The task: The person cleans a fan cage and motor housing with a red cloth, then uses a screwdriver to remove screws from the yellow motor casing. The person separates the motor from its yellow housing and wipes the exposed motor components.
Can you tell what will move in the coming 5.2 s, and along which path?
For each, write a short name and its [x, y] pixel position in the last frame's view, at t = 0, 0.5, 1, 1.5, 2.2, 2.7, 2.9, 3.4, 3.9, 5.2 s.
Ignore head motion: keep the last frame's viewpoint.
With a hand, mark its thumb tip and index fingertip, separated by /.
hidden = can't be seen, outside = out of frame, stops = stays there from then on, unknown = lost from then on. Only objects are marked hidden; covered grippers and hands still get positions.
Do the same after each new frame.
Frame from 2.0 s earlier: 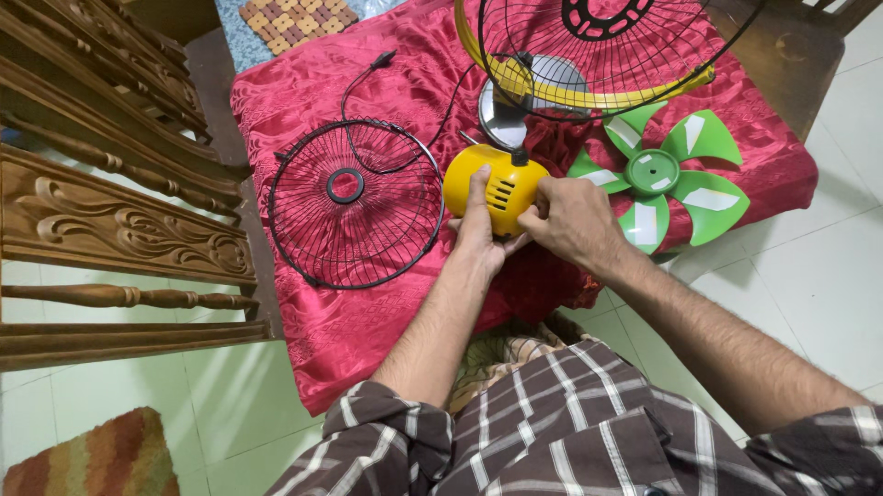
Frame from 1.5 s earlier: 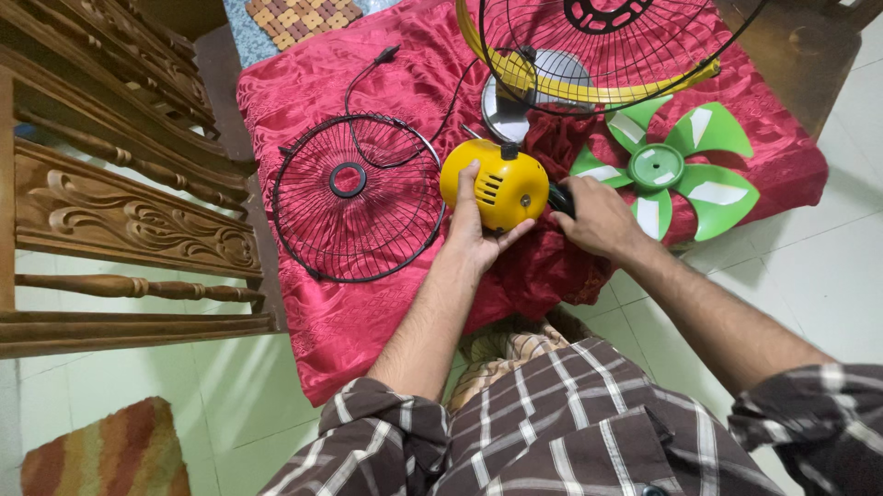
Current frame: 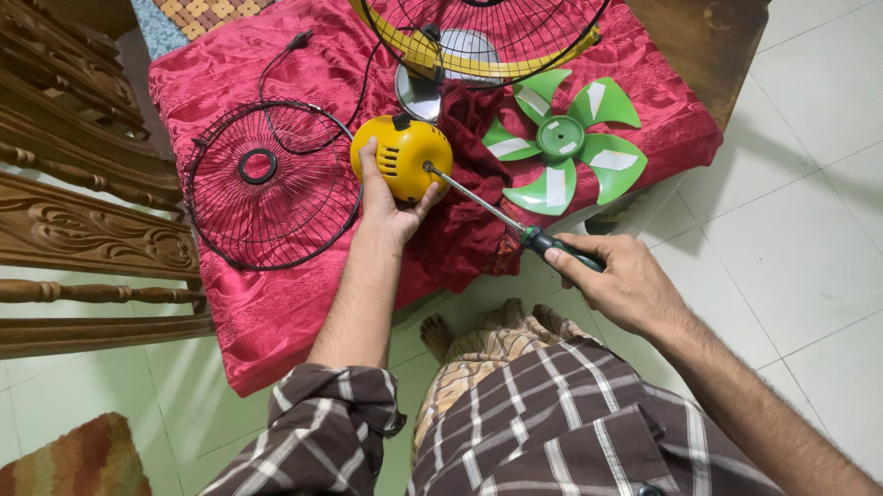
screwdriver with dark green handle: [531, 238] [530, 238] [530, 239] [529, 239] [522, 218] [521, 186] [518, 187] [527, 186] [537, 194] [537, 192]
right hand: [550, 256]/[549, 246] [550, 257]/[551, 246] [549, 258]/[552, 245] [546, 257]/[551, 246] [544, 257]/[559, 224] [561, 212]/[545, 182] [568, 210]/[534, 191] [569, 184]/[594, 192] [602, 211]/[551, 196] [569, 204]/[568, 177]

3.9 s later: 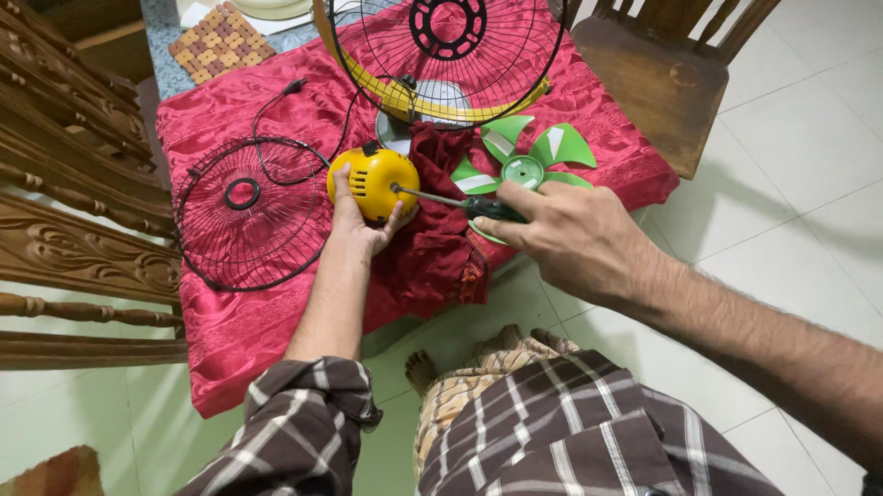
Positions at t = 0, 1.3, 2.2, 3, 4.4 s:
screwdriver with dark green handle: [475, 207] [471, 204] [488, 179] [494, 190] [498, 188]
right hand: [532, 224]/[486, 208] [498, 215]/[497, 191] [518, 156]/[530, 133] [526, 186]/[566, 218] [531, 185]/[566, 210]

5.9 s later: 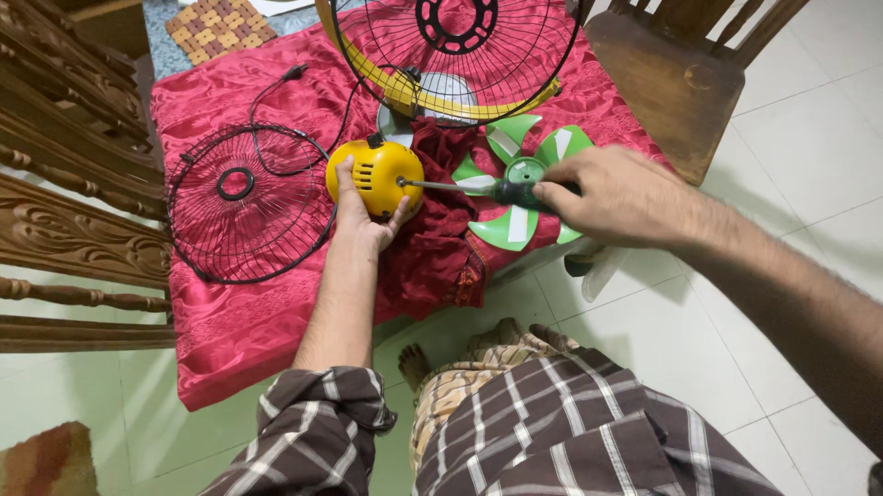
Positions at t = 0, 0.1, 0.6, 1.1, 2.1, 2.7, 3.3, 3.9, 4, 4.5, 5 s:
screwdriver with dark green handle: [498, 190] [500, 174] [503, 184] [498, 180] [529, 215] [435, 173] [396, 202] [435, 184] [435, 181] [391, 227] [475, 167]
small metal screw: [402, 182] [402, 182] [402, 182] [402, 182] [402, 182] [408, 197] [412, 203] [415, 209] [415, 208] hidden hidden
left hand: [345, 156]/[377, 171] [342, 157]/[373, 170] [341, 157]/[372, 173] [342, 158]/[373, 174] [344, 159]/[371, 176] [356, 170]/[389, 181] [369, 166]/[367, 203] [366, 168]/[381, 196] [367, 168]/[382, 196] [368, 164]/[393, 185] [358, 165]/[388, 180]
right hand: [552, 193]/[559, 202] [553, 182]/[534, 164] [545, 177]/[561, 185] [526, 166]/[541, 128] [547, 247]/[549, 235] [413, 196]/[424, 211] [413, 209]/[426, 206] [421, 205]/[422, 214] [418, 204]/[418, 213] [416, 220]/[423, 214] [456, 196]/[456, 198]

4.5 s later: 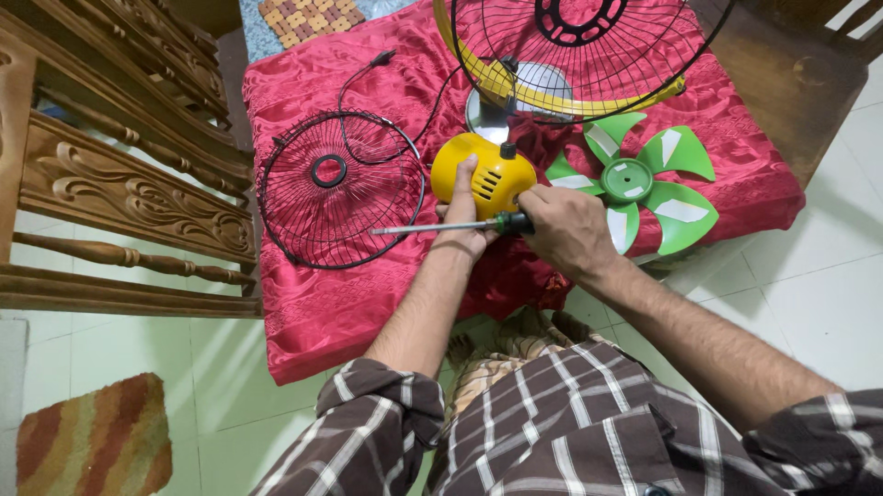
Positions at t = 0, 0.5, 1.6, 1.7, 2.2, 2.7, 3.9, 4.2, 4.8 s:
yellow motor housing: [483, 176] [479, 177] [501, 182] [504, 183] stops
screwdriver with dark green handle: [497, 223] [589, 163] [619, 171] [621, 169] [545, 158] [425, 205] [779, 133] [761, 140] [591, 101]
left hand: [469, 154]/[484, 174] [459, 155]/[481, 169] [509, 167]/[466, 186] [513, 169]/[464, 190] [463, 181]/[454, 207] [415, 242]/[421, 241] [667, 153]/[667, 164] [651, 152]/[653, 166] [589, 128]/[588, 116]
right hand: [523, 217]/[532, 212] [563, 193]/[562, 195] [586, 199]/[587, 193] [587, 197]/[589, 191] [518, 196]/[523, 190] [430, 234]/[439, 235] [738, 165]/[750, 171] [730, 167]/[751, 176] [580, 159]/[582, 124]

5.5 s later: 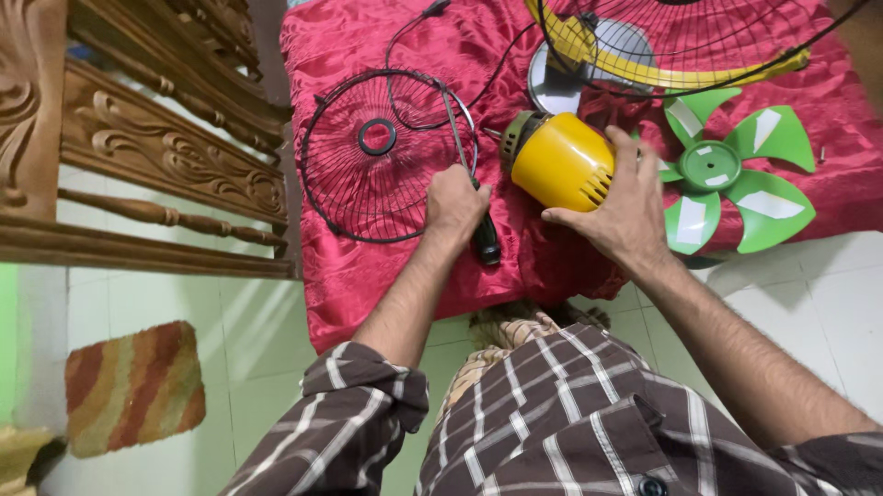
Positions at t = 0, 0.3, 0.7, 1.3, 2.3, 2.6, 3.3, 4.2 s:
yellow motor housing: [564, 164] [578, 167] [592, 171] [617, 167] [601, 156] [608, 155] [564, 96] [591, 127]
metal fan motor: [520, 139] [523, 141] [543, 142] [520, 138] [514, 87] [527, 79] [483, 73] [488, 115]
screwdriver with dark green handle: [473, 193] [487, 225] stops
left hand: [490, 184]/[470, 185] [507, 159]/[474, 169] [531, 100]/[544, 134] [488, 96]/[534, 103] [464, 71]/[502, 49] [504, 82]/[482, 52] [480, 80]/[502, 64] [430, 73]/[493, 78]
right hand: [547, 216]/[613, 127] [571, 211]/[634, 130] [582, 216]/[646, 143] [599, 217]/[667, 142] [623, 232]/[664, 146] [628, 236]/[656, 141] [561, 156]/[644, 49] [638, 150]/[661, 129]

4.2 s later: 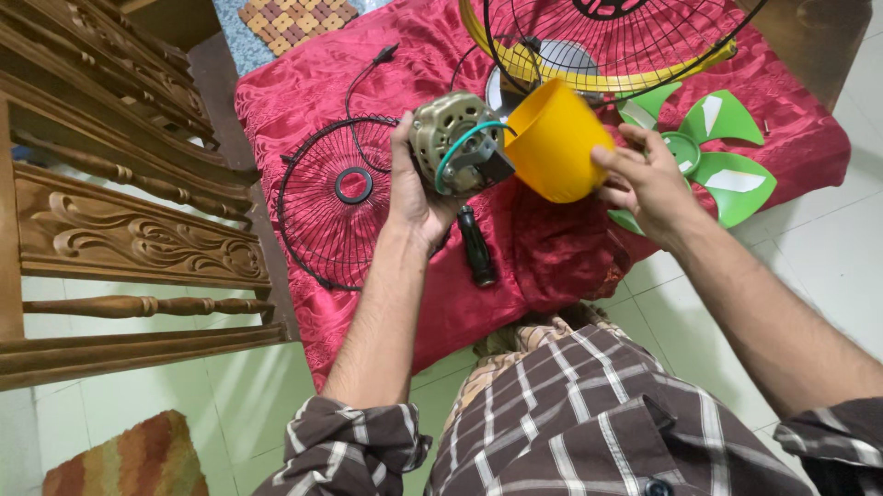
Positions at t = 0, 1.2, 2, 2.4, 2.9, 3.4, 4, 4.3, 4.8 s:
yellow motor housing: [559, 142] [538, 123] stops
metal fan motor: [459, 145] [432, 142] [444, 151] [444, 156] [456, 162] [462, 148] [462, 144] [466, 156] [446, 161]
dark red cloth: [568, 241] [594, 240] [611, 231] [617, 247] [580, 172] [522, 149] [507, 147] [542, 181] [678, 135]
left hand: [399, 117]/[459, 111] [376, 142]/[437, 118] [392, 151]/[466, 130] [388, 152]/[468, 134] [413, 144]/[473, 138] [431, 133]/[466, 114] [443, 129]/[472, 124] [420, 138]/[466, 120] [387, 156]/[428, 133]
right hand: [606, 155]/[624, 131] [644, 191]/[629, 182] [671, 189]/[621, 168] [674, 199]/[636, 181] [519, 178]/[506, 129] [501, 154]/[498, 122] [506, 149]/[488, 92] [521, 115]/[519, 120] [750, 66]/[720, 44]

